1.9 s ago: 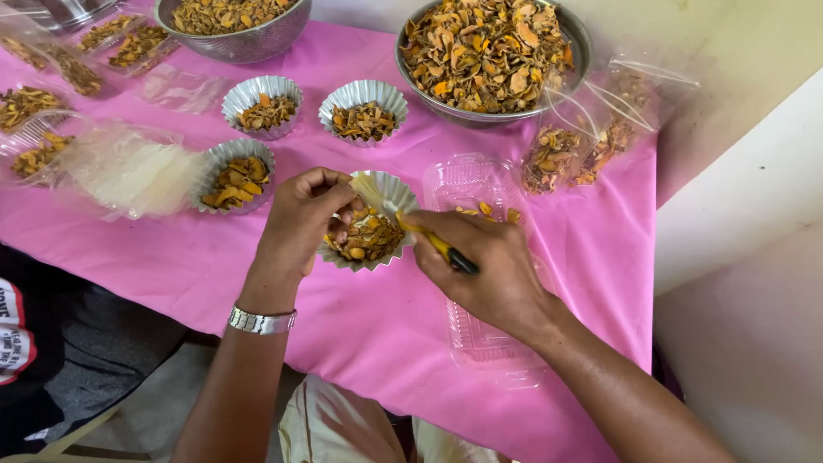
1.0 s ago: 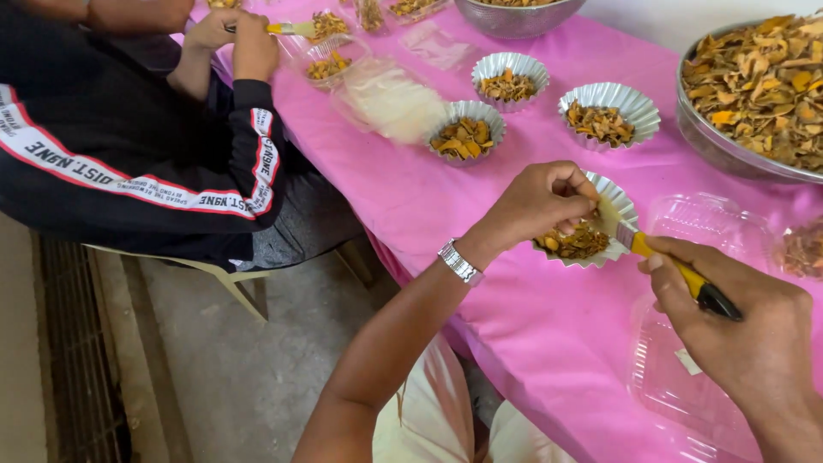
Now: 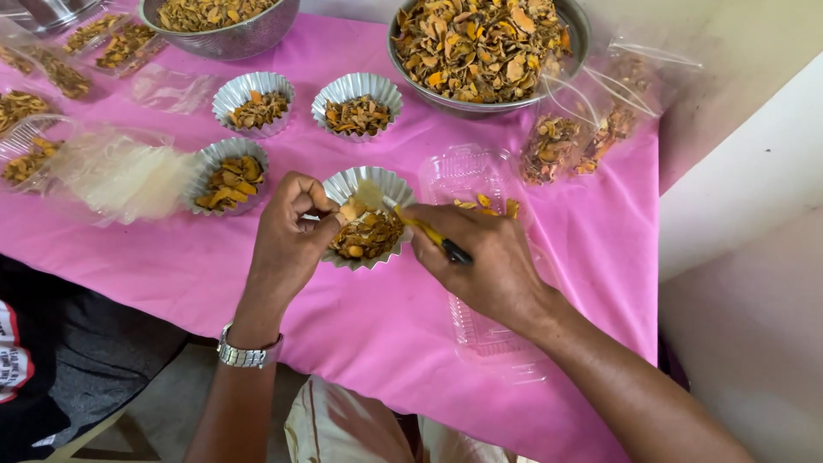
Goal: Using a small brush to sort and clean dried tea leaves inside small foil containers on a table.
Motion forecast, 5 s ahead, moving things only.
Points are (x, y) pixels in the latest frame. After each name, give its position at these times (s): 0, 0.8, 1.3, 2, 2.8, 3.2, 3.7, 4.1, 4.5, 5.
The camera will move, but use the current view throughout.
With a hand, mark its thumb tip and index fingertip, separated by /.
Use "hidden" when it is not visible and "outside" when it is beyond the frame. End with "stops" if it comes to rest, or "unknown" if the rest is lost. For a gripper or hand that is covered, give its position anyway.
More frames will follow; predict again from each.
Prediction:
small brush with yellow and black handle: (414, 223) (467, 160) (494, 144) (455, 175) (399, 231) (403, 231) (413, 231) (407, 229) (411, 225) (398, 236)
dried orange-brown slice: (347, 212) (374, 207) hidden hidden hidden hidden hidden hidden hidden hidden
left hand: (337, 220)/(324, 202) (366, 216)/(368, 190) (356, 186)/(368, 183) (349, 210)/(354, 205) (344, 207)/(340, 200) (340, 203)/(338, 194) (336, 200)/(333, 193) (348, 205)/(350, 197) (334, 194)/(345, 205) (327, 189)/(338, 207)
right hand: (414, 232)/(404, 213) (462, 184)/(460, 156) (496, 158)/(490, 134) (453, 186)/(448, 165) (409, 242)/(396, 228) (404, 245)/(392, 228) (408, 241)/(403, 223) (408, 237)/(397, 220) (409, 233)/(400, 215) (403, 251)/(395, 235)

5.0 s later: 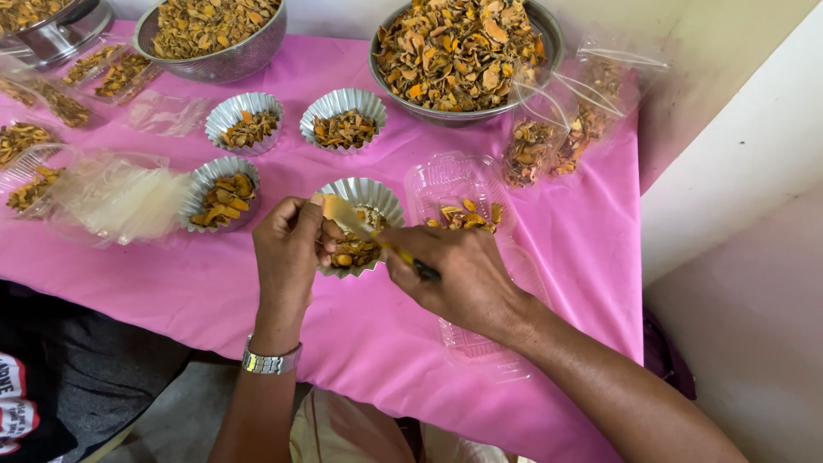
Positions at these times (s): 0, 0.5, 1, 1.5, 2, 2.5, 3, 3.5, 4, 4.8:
small brush with yellow and black handle: (383, 242) (386, 238) (464, 154) (453, 165) (429, 189) (399, 226) (395, 230) (396, 232) (405, 217) (473, 158)
dried orange-brown slice: (331, 206) (324, 200) (450, 196) hidden hidden hidden hidden hidden hidden hidden
left hand: (317, 200)/(328, 217) (322, 197)/(331, 216) (442, 195)/(449, 192) (345, 228)/(352, 223) (359, 232)/(361, 230) (338, 204)/(341, 205) (335, 206)/(340, 205) (334, 199)/(337, 204) (360, 211)/(355, 199) (377, 190)/(388, 185)
right hand: (388, 256)/(380, 242) (387, 254)/(380, 234) (471, 167)/(463, 140) (456, 181)/(446, 157) (425, 199)/(419, 179) (401, 233)/(390, 216) (395, 238)/(390, 224) (398, 243)/(393, 227) (404, 226)/(395, 207) (478, 168)/(470, 150)

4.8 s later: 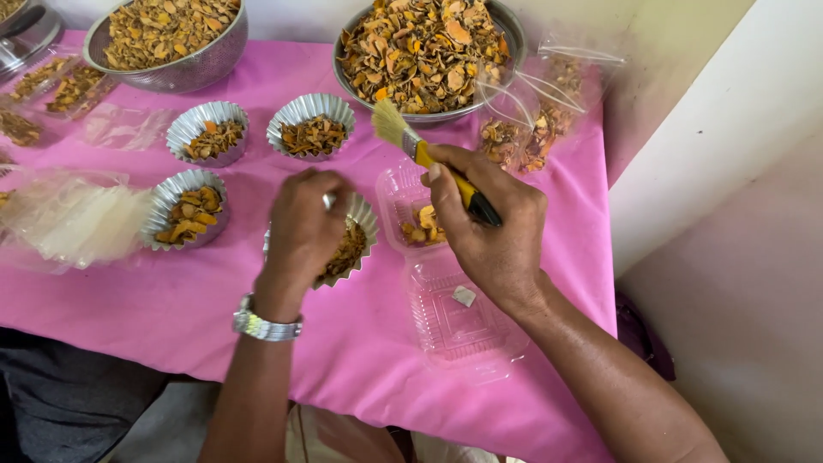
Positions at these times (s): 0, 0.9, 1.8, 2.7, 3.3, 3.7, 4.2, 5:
small brush with yellow and black handle: (435, 162) (373, 220) (380, 240) (430, 167) (410, 186) (362, 235) (362, 240) (429, 164)
left hand: (347, 196)/(358, 191) (325, 206)/(325, 203) (303, 196)/(309, 196) (416, 209)/(422, 182) (329, 236)/(331, 235) (314, 221)/(318, 222) (308, 211)/(310, 215) (401, 196)/(420, 192)
right hand: (440, 171)/(431, 154) (375, 229)/(366, 206) (375, 243)/(368, 232) (432, 177)/(421, 160) (409, 193)/(401, 178) (369, 247)/(360, 229) (364, 250)/(353, 232) (431, 174)/(420, 157)

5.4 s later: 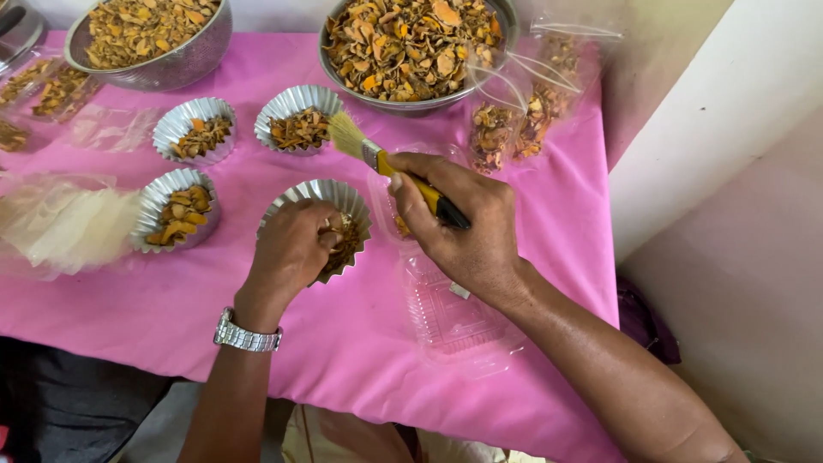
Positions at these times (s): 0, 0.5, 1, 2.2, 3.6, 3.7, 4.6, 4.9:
small brush with yellow and black handle: (396, 170) (358, 224) (353, 230) (355, 230) (388, 166) (383, 171) (355, 205) (358, 202)
left hand: (330, 237)/(337, 227) (309, 213)/(317, 205) (305, 213)/(310, 210) (305, 220)/(308, 210) (317, 230)/(316, 236) (314, 228)/(319, 237) (311, 190)/(316, 193) (308, 188)/(310, 193)
right hand: (395, 180)/(388, 161) (355, 231)/(345, 212) (351, 239)/(339, 222) (354, 238)/(348, 221) (387, 180)/(378, 160) (381, 183)/(372, 163) (358, 218)/(347, 198) (359, 225)/(350, 197)

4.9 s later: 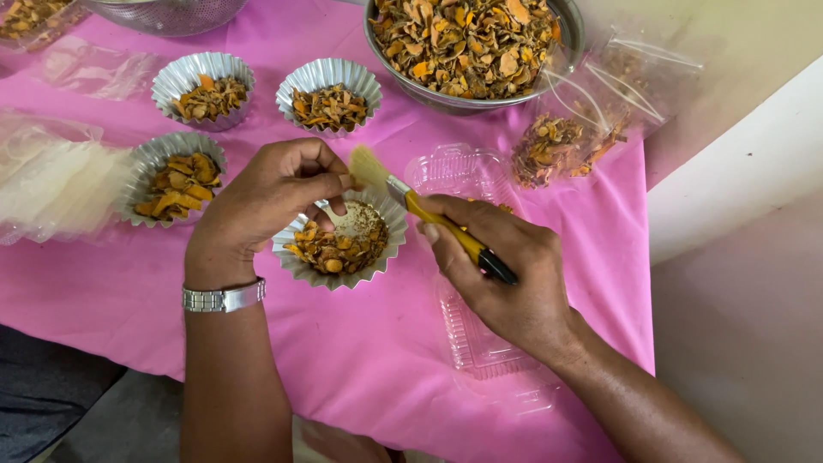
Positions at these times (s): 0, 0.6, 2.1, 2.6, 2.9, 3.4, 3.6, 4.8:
small brush with yellow and black handle: (428, 212) (414, 229) (491, 176) (481, 185) (443, 218) (421, 239) (430, 242) (409, 256)
dried orange-brown slice: hidden hidden hidden hidden (342, 225) (332, 210) (341, 211) (333, 223)
left hand: (348, 181)/(350, 186) (348, 186)/(346, 193) (325, 260)/(317, 252) (334, 229)/(333, 249) (324, 220)/(338, 225) (331, 212)/(338, 222) (336, 210)/(339, 218) (334, 235)/(329, 218)
right hand: (426, 237)/(419, 205) (422, 253)/(409, 218) (490, 190)/(486, 166) (479, 200)/(472, 175) (444, 230)/(436, 206) (423, 255)/(413, 235) (427, 252)/(417, 233) (410, 273)/(399, 251)

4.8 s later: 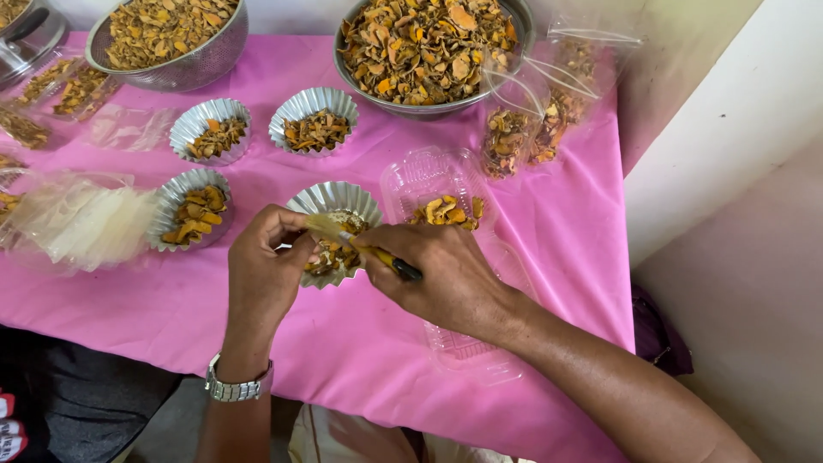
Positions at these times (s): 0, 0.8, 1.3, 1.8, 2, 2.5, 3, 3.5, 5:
small brush with yellow and black handle: (364, 247) (369, 242) (428, 158) (406, 181) (389, 202) (370, 237) (369, 238) (423, 164) (371, 225)
dried orange-brown slice: hidden hidden hidden hidden (328, 219) (308, 206) (310, 206) (378, 196) hidden
left hand: (314, 240)/(309, 225) (313, 238)/(306, 216) (375, 197)/(374, 169) (336, 238)/(336, 238) (320, 215)/(322, 212) (309, 211)/(308, 211) (309, 210)/(310, 209) (377, 193)/(377, 190) (304, 210)/(306, 214)
right hand: (366, 262)/(356, 244) (374, 258)/(362, 237) (430, 175)/(422, 148) (406, 195)/(400, 173) (388, 214)/(382, 191) (371, 249)/(363, 233) (372, 248)/(364, 232) (430, 178)/(421, 155) (372, 238)/(359, 218)

